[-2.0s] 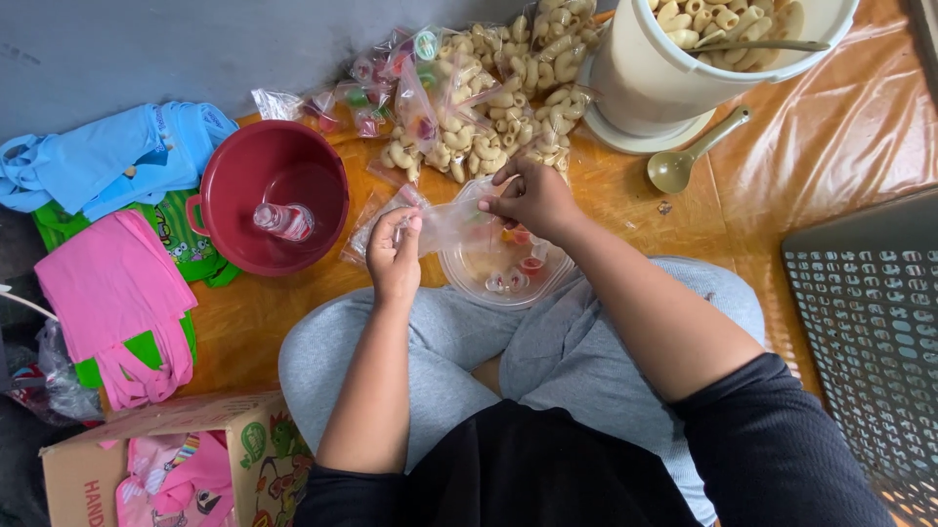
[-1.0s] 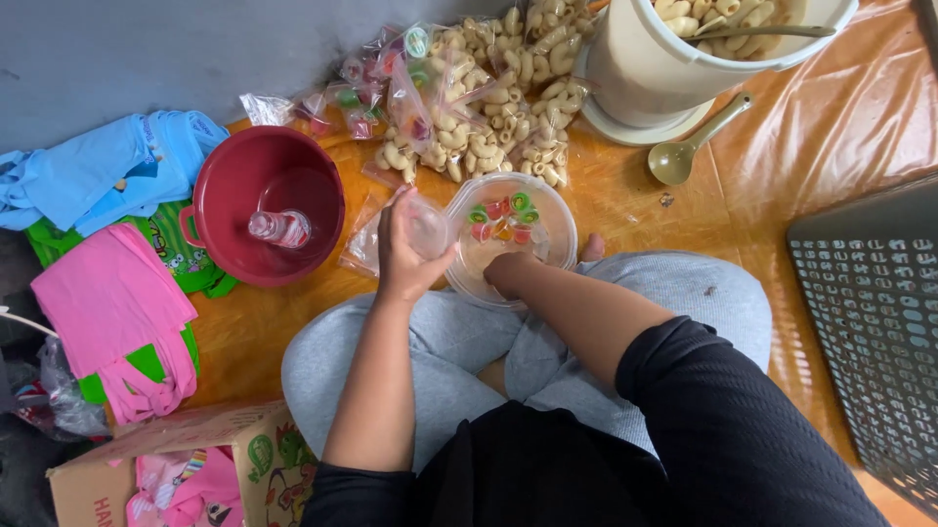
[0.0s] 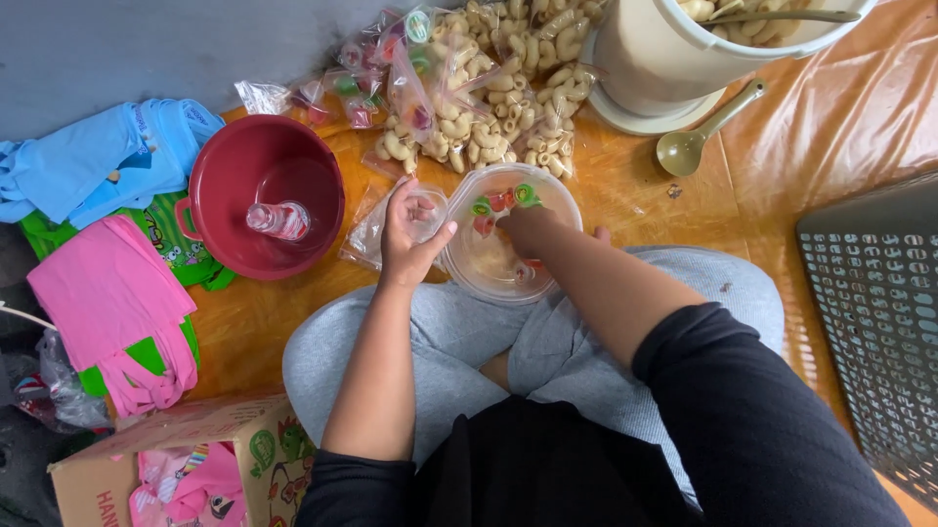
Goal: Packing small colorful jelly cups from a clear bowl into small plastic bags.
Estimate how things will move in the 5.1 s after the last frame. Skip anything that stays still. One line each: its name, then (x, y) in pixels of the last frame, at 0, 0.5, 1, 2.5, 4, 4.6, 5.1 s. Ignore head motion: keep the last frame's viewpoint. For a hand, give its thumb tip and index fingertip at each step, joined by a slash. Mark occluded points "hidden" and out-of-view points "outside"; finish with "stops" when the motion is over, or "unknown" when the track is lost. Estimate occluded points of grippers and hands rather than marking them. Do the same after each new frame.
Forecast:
small clear zip bag: (424, 214) (433, 217) (423, 212) (436, 213) (424, 233) (448, 251) (459, 271)
orange jelly cup: (494, 252) (494, 252) (494, 252) (405, 223) hidden hidden hidden
green jelly cup: (523, 193) (523, 193) (523, 193) hidden (417, 246) (457, 295) (479, 313)
left hand: (453, 226)/(416, 183) (460, 234)/(430, 191) (452, 225)/(424, 187) (448, 226)/(423, 196) (459, 261)/(405, 220) (414, 259)/(412, 256) (433, 270)/(430, 264)
right hand: (516, 239)/(496, 229) (503, 279)/(488, 264) (521, 261)/(517, 244) (467, 162)/(458, 160) (446, 238)/(444, 236) (487, 254)/(462, 217) (470, 266)/(470, 251)

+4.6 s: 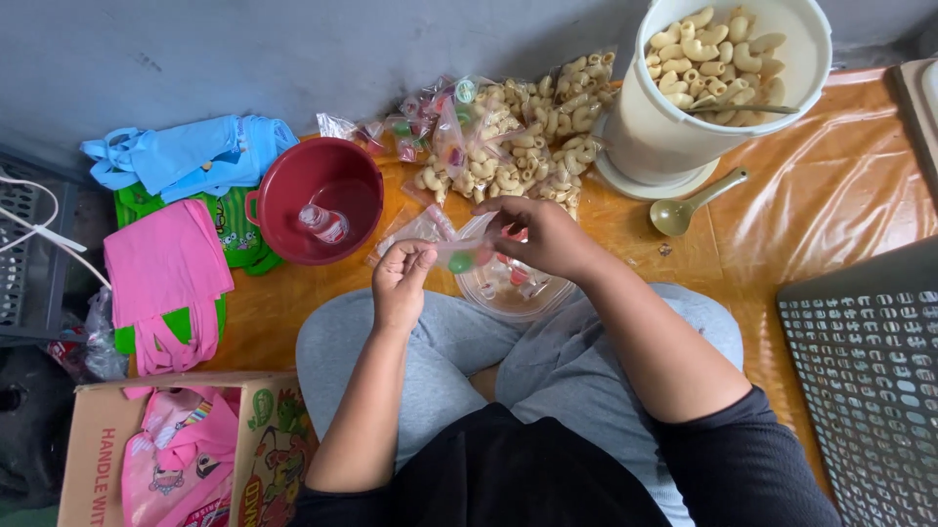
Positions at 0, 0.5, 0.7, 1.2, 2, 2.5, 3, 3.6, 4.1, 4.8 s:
small clear zip bag: (460, 252) (466, 274) (464, 270) (463, 278) (465, 266) (443, 164) (400, 123) stops
small clear zip bag: hidden hidden hidden hidden hidden hidden (422, 236) (420, 203) (431, 239) (423, 253)
orange jelly cup: hidden hidden hidden hidden (481, 270) (442, 172) (410, 121) stops
green jelly cup: (460, 262) (468, 282) (459, 275) (461, 284) (459, 276) (427, 187) hidden hidden hidden hidden
left hand: (431, 249)/(430, 248) (445, 264)/(444, 260) (447, 264)/(444, 260) (454, 268)/(451, 264) (433, 259)/(433, 258) (416, 152)/(409, 147) (432, 257)/(397, 223) (431, 222)/(423, 207) (448, 244)/(441, 251) (447, 254)/(423, 253)
right hand: (490, 245)/(475, 212) (476, 261)/(478, 250) (479, 266)/(478, 252) (463, 268)/(470, 263) (500, 249)/(514, 246) (534, 225)/(536, 220) (530, 225)/(534, 215) (492, 222)/(512, 195) (462, 236)/(472, 248) (475, 257)/(479, 232)

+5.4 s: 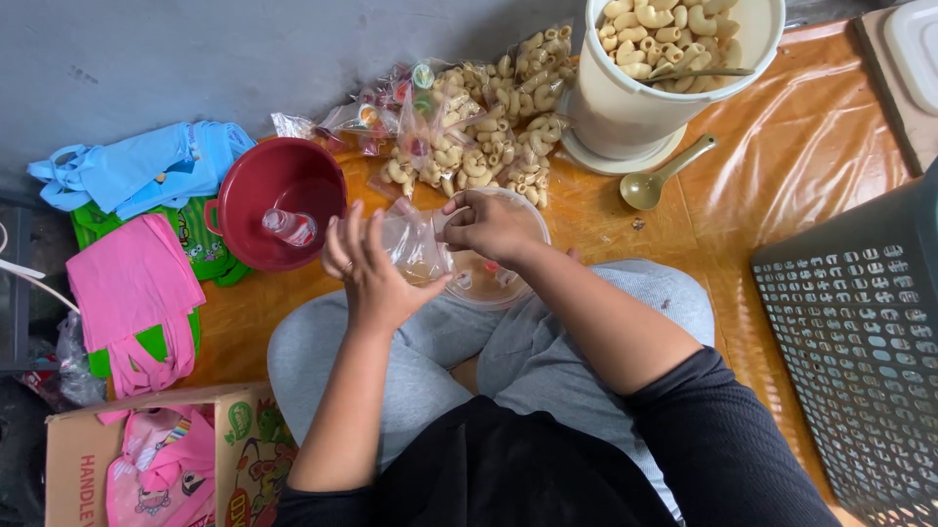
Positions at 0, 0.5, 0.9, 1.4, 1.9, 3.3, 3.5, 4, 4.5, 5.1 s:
small clear zip bag: (412, 244) (417, 261) (423, 283) (374, 228) (397, 227) (392, 226) (396, 226) (408, 235) (388, 229) (409, 250)
green jelly cup: (522, 245) (522, 245) (522, 245) (522, 245) hidden hidden hidden (404, 243) (414, 248) (425, 253)
red jelly cup: (485, 248) (485, 248) (485, 248) (485, 248) (485, 248) (485, 248) (485, 248) (485, 248) (450, 254) (410, 261)
left hand: (449, 270)/(378, 214) (441, 289)/(423, 235) (443, 316)/(441, 276) (405, 238)/(362, 197) (427, 242)/(400, 203) (414, 232)/(392, 199) (418, 237)/(396, 203) (428, 246)/(407, 211) (410, 233)/(392, 202) (430, 268)/(422, 227)
right hand: (441, 238)/(444, 215) (435, 255)/(423, 258) (420, 287)/(410, 274) (467, 300)/(467, 292) (401, 203)/(388, 180) (501, 260)/(499, 251) (522, 295)/(517, 285) (448, 185)/(447, 169) (502, 278)/(492, 271) (442, 242)/(415, 229)

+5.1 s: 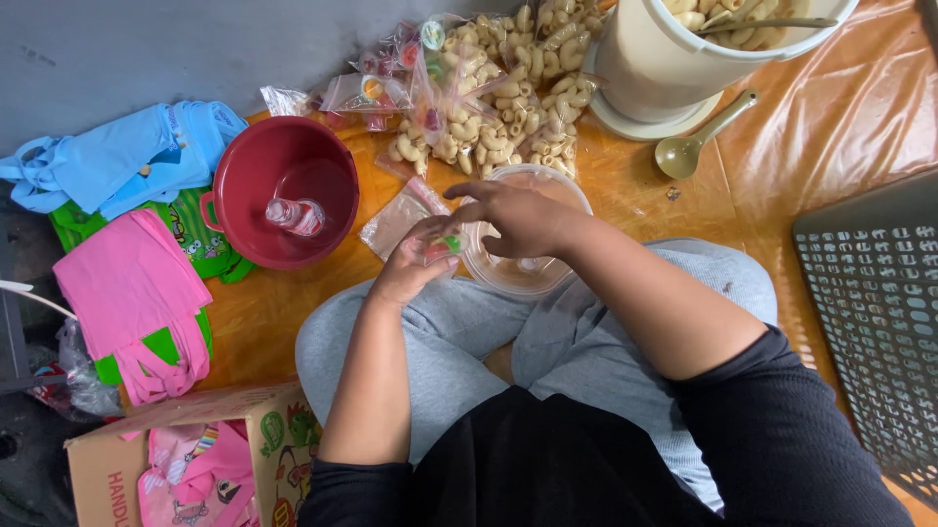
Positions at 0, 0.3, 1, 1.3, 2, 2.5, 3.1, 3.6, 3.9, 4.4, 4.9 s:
small clear zip bag: (438, 246) (452, 252) (455, 233) (451, 235) (461, 247) (452, 238) (435, 91) (388, 72) stops
green jelly cup: (451, 244) (463, 243) (488, 240) (477, 240) (473, 254) (469, 240) (425, 143) (385, 59) stops
red jelly cup: (435, 253) (445, 248) (466, 237) (457, 240) (455, 241) (453, 242) hidden hidden hidden hidden hidden
left hand: (461, 263)/(449, 219) (476, 287)/(442, 219) (425, 234)/(428, 227) (419, 231)/(419, 226) (453, 239)/(450, 235) (419, 233)/(420, 231) (420, 102)/(422, 90) (409, 230)/(389, 210) (404, 230)/(390, 215) (405, 223)/(396, 213) (389, 212)/(390, 217)
right hand: (482, 241)/(451, 229) (479, 256)/(480, 249) (484, 231)/(485, 217) (485, 231)/(485, 219) (460, 245)/(468, 240) (483, 235)/(495, 226) (526, 176)/(527, 171) (527, 172)/(526, 160) (524, 171)/(524, 159) (518, 173)/(518, 164) (518, 177)/(519, 168)

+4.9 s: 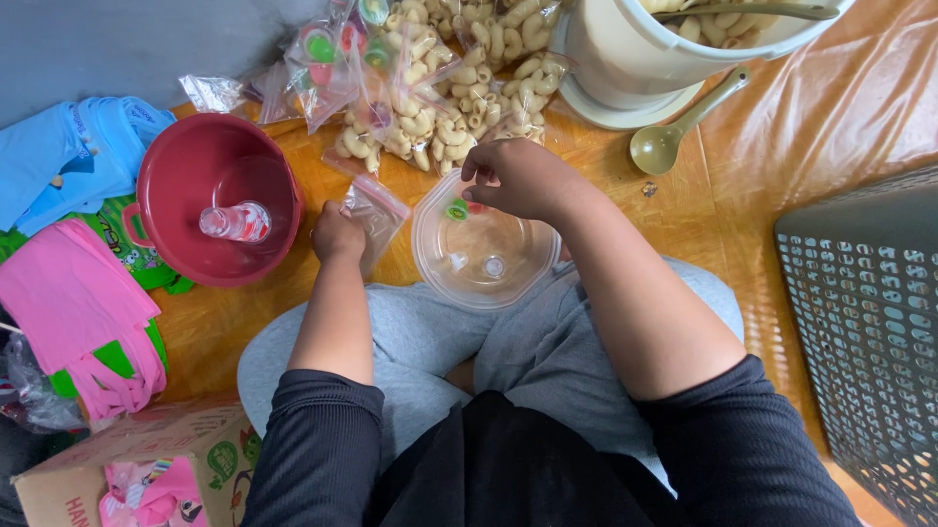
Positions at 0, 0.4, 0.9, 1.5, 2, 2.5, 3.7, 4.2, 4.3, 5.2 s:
small clear zip bag: (374, 217) (372, 217) (401, 257) (401, 262) (401, 265) (403, 260) (420, 218) (407, 338) (403, 324) (335, 238)
left hand: (345, 213)/(347, 216) (354, 198)/(346, 219) (406, 286)/(388, 248) (390, 261)/(392, 269) (391, 256)/(391, 267) (387, 245)/(391, 267) (372, 253)/(363, 250) (427, 356)/(437, 340) (438, 333)/(431, 311) (371, 247)/(323, 208)
right hand: (470, 195)/(471, 182) (468, 199)/(468, 180) (425, 263)/(423, 245) (428, 281)/(417, 261) (411, 256)/(413, 249) (411, 245)/(409, 253) (446, 230)/(449, 215) (415, 329)/(441, 332) (422, 337)/(413, 325) (472, 230)/(478, 227)

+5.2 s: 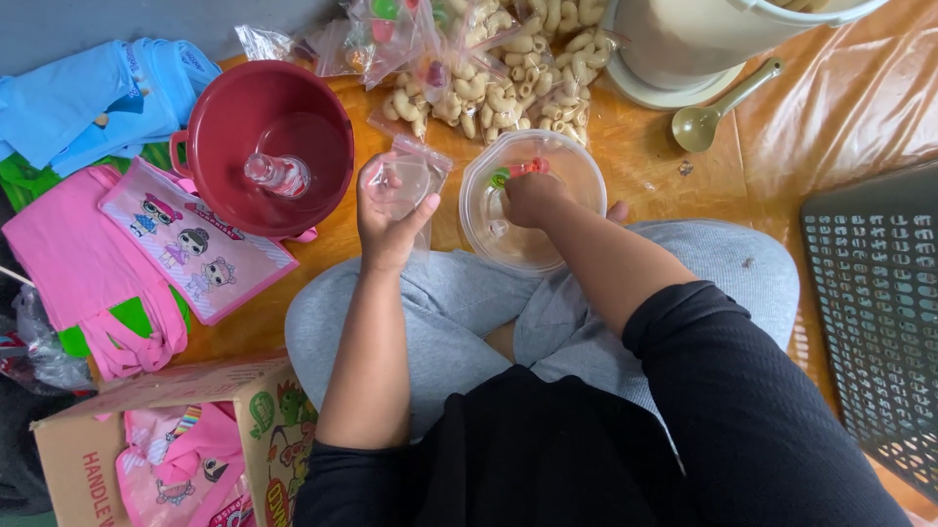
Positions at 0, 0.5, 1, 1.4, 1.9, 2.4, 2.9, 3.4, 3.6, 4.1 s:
small clear zip bag: (400, 186) (422, 187) (447, 192) (445, 195) (441, 197) (442, 197) (444, 212) (455, 206) (457, 200) (458, 211)
red jelly cup: (538, 165) (538, 165) hidden hidden hidden (486, 188) (454, 224) (478, 210) (483, 200) hidden
left hand: (436, 197)/(390, 156) (461, 201)/(415, 153) (479, 213)/(439, 163) (470, 208)/(437, 165) (472, 211)/(441, 169) (479, 215)/(432, 166) (472, 226)/(430, 184) (415, 193)/(418, 199) (419, 192)/(422, 198) (446, 199)/(446, 199)
right hand: (510, 203)/(513, 202) (492, 247)/(501, 252) (461, 150)/(460, 154) (484, 130)/(486, 140) (517, 233)/(514, 216) (483, 204)/(478, 184) (461, 218)/(448, 195) (484, 188)/(486, 183) (490, 182)/(488, 175) (460, 200)/(463, 197)

